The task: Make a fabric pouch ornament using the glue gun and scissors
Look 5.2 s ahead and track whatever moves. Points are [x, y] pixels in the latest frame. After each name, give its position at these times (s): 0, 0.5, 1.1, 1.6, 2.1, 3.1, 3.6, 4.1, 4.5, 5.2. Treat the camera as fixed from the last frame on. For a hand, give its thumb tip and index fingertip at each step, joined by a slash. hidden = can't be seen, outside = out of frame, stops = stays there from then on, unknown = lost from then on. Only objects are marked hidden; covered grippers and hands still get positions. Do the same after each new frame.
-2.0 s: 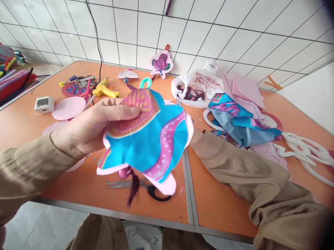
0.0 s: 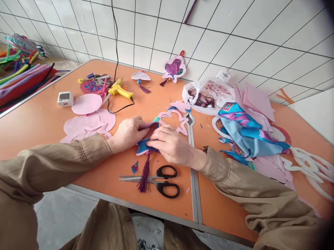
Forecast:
yellow hot glue gun: [118, 89] [118, 89] [118, 89] [115, 87] [138, 52] [204, 70] [188, 98] [176, 117] [170, 125] [167, 125]
left hand: [154, 128]/[147, 136] [148, 128]/[147, 125] [147, 139]/[146, 142] [146, 138]/[144, 142] [146, 138]/[144, 141] [149, 127]/[150, 130] [147, 128]/[151, 126] [142, 128]/[143, 137] [144, 130]/[143, 138] [147, 132]/[144, 138]
right hand: [154, 144]/[146, 145] [152, 143]/[144, 146] [156, 140]/[146, 143] [119, 93]/[124, 90] [143, 64]/[134, 65] [186, 86]/[185, 85] unknown

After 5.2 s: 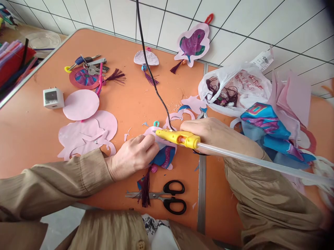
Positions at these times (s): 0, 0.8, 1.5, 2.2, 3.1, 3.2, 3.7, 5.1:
yellow hot glue gun: [178, 138] [181, 137] [184, 138] [194, 130] [195, 129] [196, 130] [195, 132] hidden
left hand: [154, 148]/[150, 151] [150, 144]/[149, 154] [149, 143]/[148, 152] [149, 143]/[151, 147] [152, 144]/[159, 139] [152, 143]/[160, 136] [151, 146]/[157, 137] [154, 145]/[157, 142]
right hand: [189, 137]/[195, 138] [190, 137]/[198, 137] [192, 137]/[201, 138] [200, 130]/[202, 134] [201, 129]/[206, 133] [199, 130]/[207, 133] [197, 132]/[205, 136] unknown

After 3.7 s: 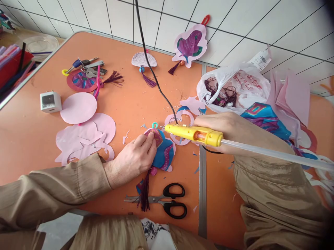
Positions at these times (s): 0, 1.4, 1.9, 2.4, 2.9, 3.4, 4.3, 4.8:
yellow hot glue gun: [194, 134] hidden [199, 135] [190, 142] [198, 147] [216, 150] [212, 148] [203, 147]
left hand: [150, 148]/[156, 139] [152, 147]/[156, 144] [134, 130]/[143, 130] [141, 137]/[139, 138] [150, 140]/[147, 143] [168, 169]/[161, 168] [158, 148]/[156, 151] [138, 137]/[135, 142]

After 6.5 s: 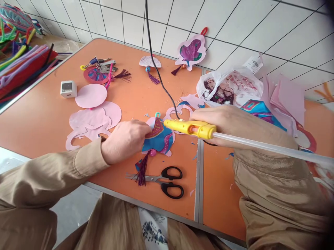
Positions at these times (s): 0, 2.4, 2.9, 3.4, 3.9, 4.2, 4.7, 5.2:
yellow hot glue gun: [190, 128] hidden hidden [162, 119] [159, 119] [161, 117] [160, 121] [158, 122]
left hand: [143, 132]/[147, 137] [143, 150]/[144, 156] [142, 150]/[143, 155] [142, 151]/[143, 156] [144, 151]/[143, 156] [146, 151]/[144, 156] [142, 151]/[143, 157] [143, 152]/[144, 157]

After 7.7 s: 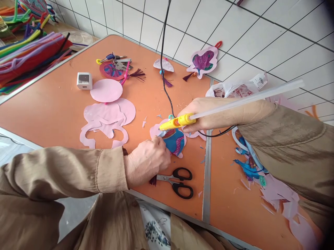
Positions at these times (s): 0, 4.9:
yellow hot glue gun: [177, 122] [189, 153]
left hand: [156, 151]/[156, 156] [167, 134]/[162, 137]
right hand: [183, 130]/[195, 128] [182, 161]/[200, 157]

